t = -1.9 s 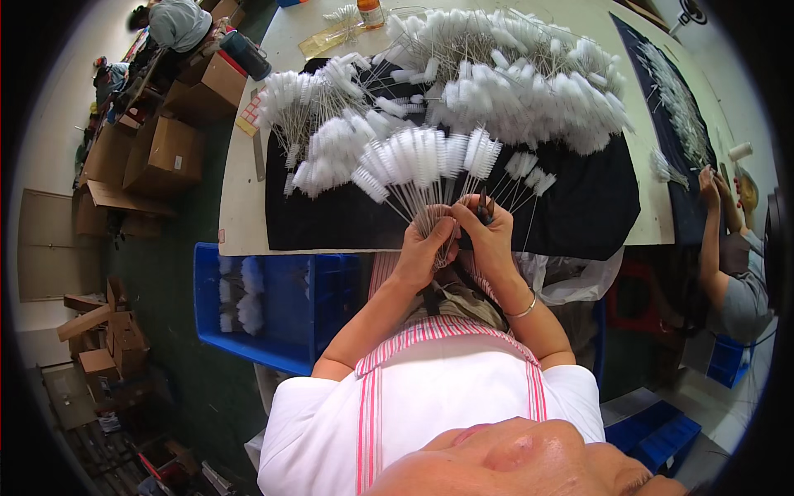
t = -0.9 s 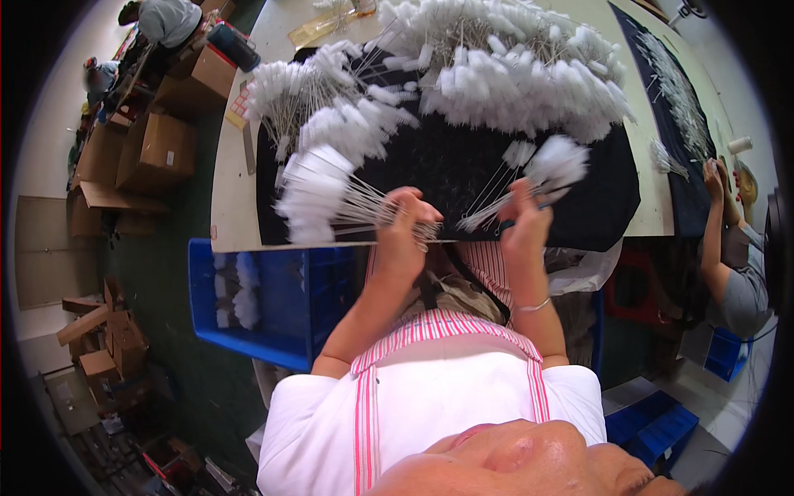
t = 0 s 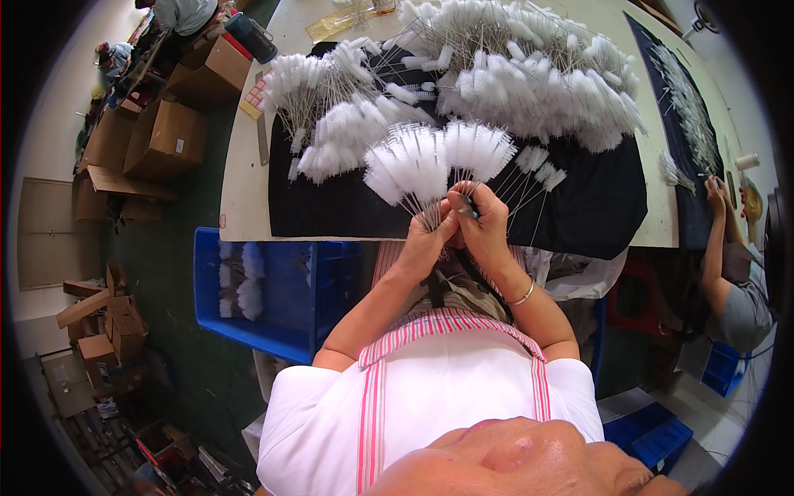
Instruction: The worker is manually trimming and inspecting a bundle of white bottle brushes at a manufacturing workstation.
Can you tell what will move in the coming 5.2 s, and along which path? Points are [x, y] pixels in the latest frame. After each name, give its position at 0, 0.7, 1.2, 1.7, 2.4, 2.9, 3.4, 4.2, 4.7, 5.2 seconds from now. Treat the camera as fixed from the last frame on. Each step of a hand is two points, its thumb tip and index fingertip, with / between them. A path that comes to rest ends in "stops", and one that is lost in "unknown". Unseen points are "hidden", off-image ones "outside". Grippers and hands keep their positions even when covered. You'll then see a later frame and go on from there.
bundle of white bottle brushes: [422, 174] [419, 169] [421, 168] [427, 173] [417, 170] [412, 174] [380, 167] [456, 186] [404, 179] [374, 185]
small thread snips: [469, 205] [547, 172] [494, 203] [559, 190] [569, 191] [509, 188] [508, 218] [502, 193] [499, 180] [463, 167]
left hand: [454, 210]/[462, 199] [452, 216]/[455, 208] [454, 217]/[453, 213] [446, 214]/[450, 210] [446, 218]/[447, 212] [449, 215]/[454, 209] [427, 194]/[432, 196] [459, 250]/[465, 251] [440, 220]/[458, 219] [409, 218]/[416, 214]
right hand: [449, 199]/[455, 190] [508, 166]/[526, 132] [469, 197]/[464, 194] [529, 181]/[527, 171] [547, 164]/[537, 169] [476, 178]/[474, 185] [474, 194]/[477, 202] [480, 192]/[459, 204] [478, 163]/[472, 179] [447, 163]/[458, 160]

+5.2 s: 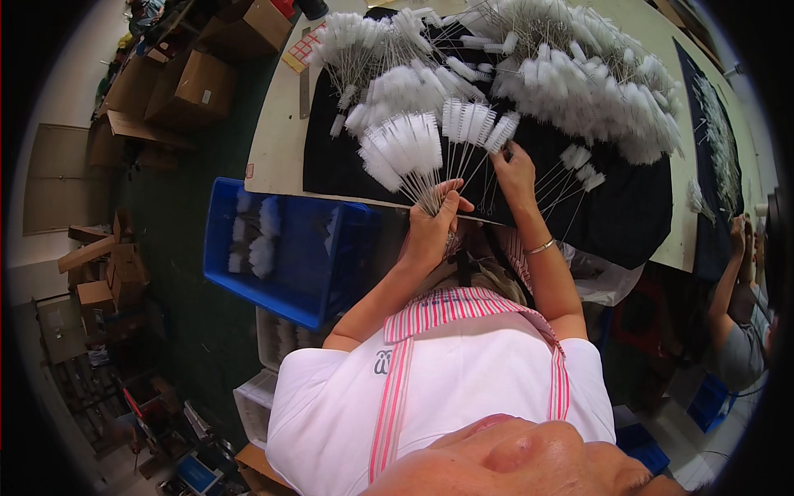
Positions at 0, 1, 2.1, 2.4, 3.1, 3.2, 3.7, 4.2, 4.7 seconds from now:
bundle of white bottle brushes: [419, 153] [438, 169] [434, 157] [446, 157] [465, 154] [469, 156] [487, 161] [504, 157] [514, 155]
small thread snips: [509, 151] [543, 158] [532, 191] [524, 192] [539, 191] [545, 191] [543, 202] [587, 199] [593, 192]
small bunch of white brushes: hidden hidden hidden [526, 162] [542, 161] [546, 161] [559, 171] [593, 186] [584, 171]
left hand: [456, 190]/[461, 187] [453, 216]/[456, 217] [464, 199]/[471, 192] [478, 200]/[480, 198] [492, 197]/[496, 199] [497, 196]/[500, 198] [517, 209]/[518, 206] [521, 213]/[515, 197] [530, 212]/[536, 197]
right hand: [494, 144]/[504, 143] [551, 164]/[560, 146] [503, 185]/[507, 169] [501, 180]/[495, 174] [520, 181]/[515, 183] [528, 180]/[519, 182] [528, 190]/[529, 186] [575, 196]/[571, 205] [577, 183]/[591, 178]

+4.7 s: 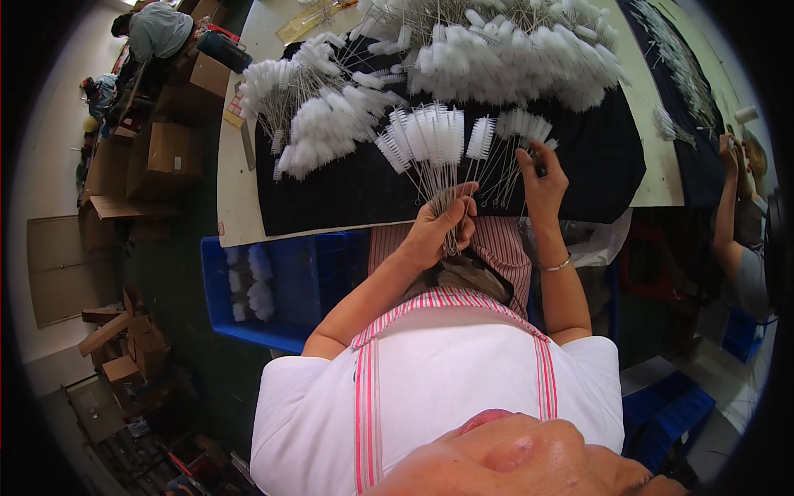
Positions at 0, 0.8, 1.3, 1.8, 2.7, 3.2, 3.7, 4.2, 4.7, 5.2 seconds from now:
bundle of white bottle brushes: [432, 149] [404, 164] [406, 170] [405, 170] [428, 155] [410, 167] [407, 164] [403, 154] [409, 154] [357, 216]
small thread snips: [537, 157] [506, 140] [494, 152] [494, 151] [486, 175] [471, 183] [486, 181] [499, 180] [474, 182] [524, 173]
left hand: [460, 201]/[471, 183] [426, 212]/[429, 215] [425, 220]/[428, 224] [425, 222]/[429, 225] [441, 207]/[447, 197] [443, 210]/[432, 211] [436, 205]/[438, 204] [438, 193]/[436, 198] [445, 193]/[443, 196] [428, 190]/[422, 194]
right hand: [517, 154]/[532, 144] [521, 148]/[518, 121] [508, 155]/[511, 135] [508, 157]/[512, 137] [462, 176]/[462, 172] [443, 187]/[444, 187] [460, 177]/[454, 181] [470, 173]/[469, 175] [451, 180]/[449, 180] [494, 159]/[491, 162]

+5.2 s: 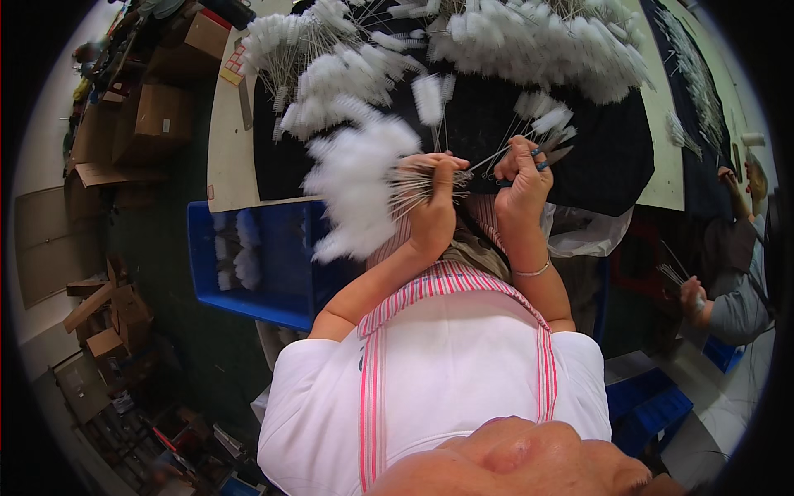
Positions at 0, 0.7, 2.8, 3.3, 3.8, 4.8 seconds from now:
bundle of white bottle brushes: [370, 184] [366, 177] [344, 104] [344, 104] [347, 104] [429, 109]
small thread snips: [548, 156] [553, 155] [486, 145] [486, 145] [490, 147] [577, 174]
left hand: [450, 162]/[444, 165] [443, 158]/[435, 158] [429, 130]/[429, 115] [431, 133]/[431, 118] [436, 142]/[436, 129] [459, 151]/[460, 135]
right hand: [518, 138]/[514, 140] [517, 140]/[514, 144] [492, 152]/[502, 137] [493, 152]/[502, 137] [498, 154]/[509, 140] [561, 164]/[558, 166]

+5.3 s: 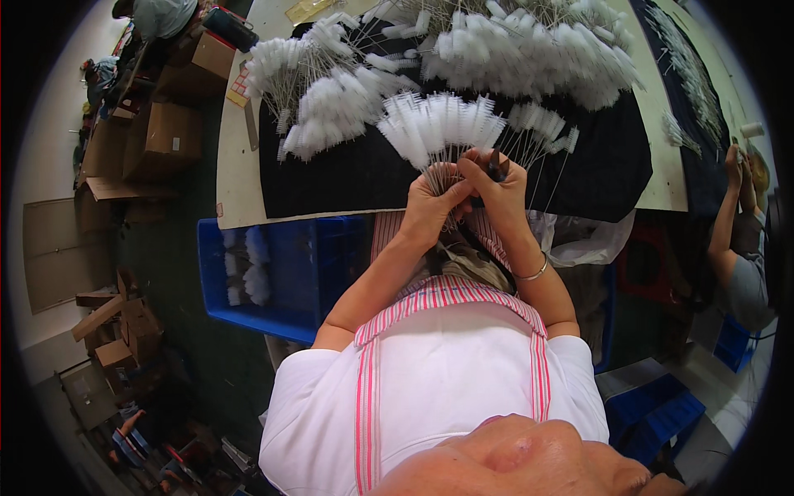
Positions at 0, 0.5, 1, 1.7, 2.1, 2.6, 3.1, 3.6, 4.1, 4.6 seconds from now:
bundle of white bottle brushes: [439, 134] [426, 137] [423, 142] [490, 189] [530, 171] [517, 169] [462, 153] [433, 158] stops
small thread snips: [496, 166] [503, 168] [561, 134] [638, 181] [653, 315] [624, 277] [590, 194] [527, 143] [522, 150] [517, 150]
single white bottle brush: hidden hidden hidden [572, 169] [619, 265] hidden hidden hidden hidden hidden
left hand: [466, 179]/[467, 172] [459, 180]/[458, 181] [449, 184]/[453, 183] [471, 222]/[472, 208] [522, 221]/[525, 202] [520, 221]/[516, 226] [482, 204]/[476, 198] [448, 208]/[449, 206] stops
right hand: [467, 165]/[467, 160] [474, 166]/[474, 161] [539, 135]/[545, 116] [606, 160]/[603, 158] [649, 282]/[642, 288] [627, 261]/[630, 261] [594, 200]/[581, 188] [539, 150]/[554, 135] [534, 155]/[548, 141] [532, 152]/[540, 136]

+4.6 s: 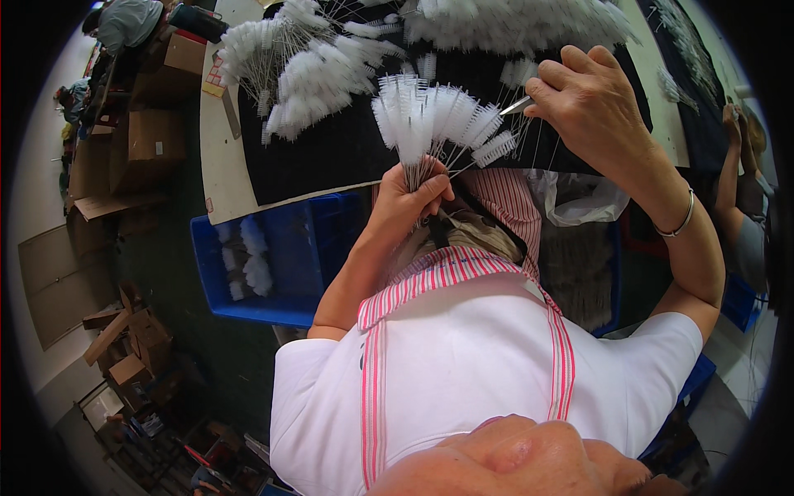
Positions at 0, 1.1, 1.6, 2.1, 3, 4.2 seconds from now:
bundle of white bottle brushes: [428, 126] [424, 110] [348, 137] [434, 111] [422, 108] [423, 118]
small thread snips: [517, 105] [502, 141] [543, 134] [580, 126] [562, 99] [505, 84]
small bunch of white brushes: hidden [490, 108] [539, 103] [578, 108] hidden hidden
left hand: [443, 178]/[443, 173] [466, 158]/[459, 157] [411, 131]/[421, 134] [459, 144]/[463, 132] [466, 147]/[454, 147] [448, 164]/[445, 163]
right hand: [534, 107]/[541, 89] [468, 144]/[467, 128] [511, 118]/[506, 123] [561, 115]/[557, 120] [547, 96]/[536, 86] [521, 89]/[522, 60]

